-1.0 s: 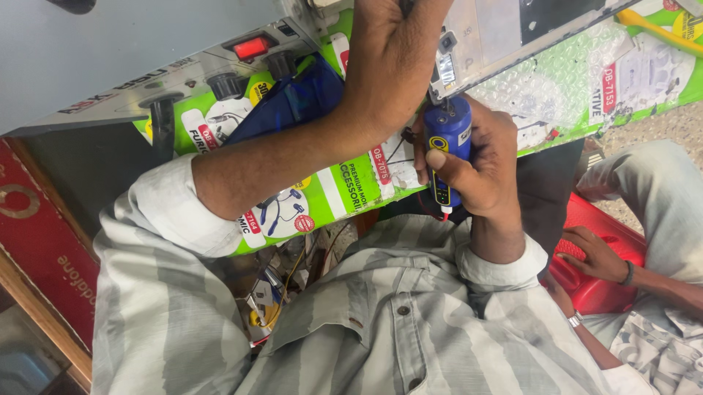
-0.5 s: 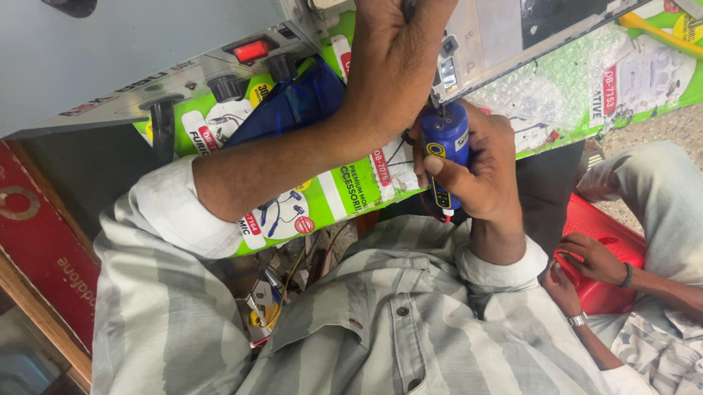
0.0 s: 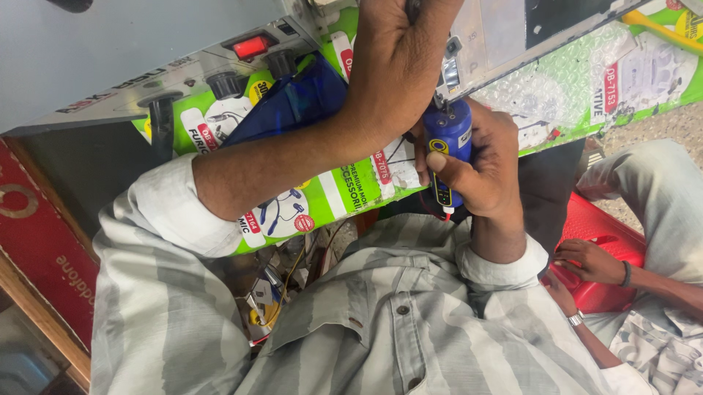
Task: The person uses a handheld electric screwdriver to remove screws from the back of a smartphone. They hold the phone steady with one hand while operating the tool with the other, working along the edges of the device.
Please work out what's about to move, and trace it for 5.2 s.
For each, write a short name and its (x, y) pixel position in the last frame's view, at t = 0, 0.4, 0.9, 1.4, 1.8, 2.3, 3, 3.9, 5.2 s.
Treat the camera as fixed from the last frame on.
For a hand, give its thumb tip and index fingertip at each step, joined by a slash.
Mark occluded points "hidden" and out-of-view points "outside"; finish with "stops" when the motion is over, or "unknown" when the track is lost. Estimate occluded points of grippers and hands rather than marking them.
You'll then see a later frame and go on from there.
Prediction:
left hand: outside/(444, 37) outside/(444, 38) outside/(442, 38) outside/(453, 21) outside/(456, 30) outside/(467, 36) outside/(470, 39) outside/(464, 42) outside/(461, 58)
right hand: (434, 157)/(422, 133) (438, 154)/(427, 133) (433, 158)/(425, 135) (447, 152)/(436, 128) (441, 152)/(432, 130) (435, 158)/(427, 137) (441, 154)/(434, 135) (439, 160)/(431, 139) (438, 158)/(437, 144)

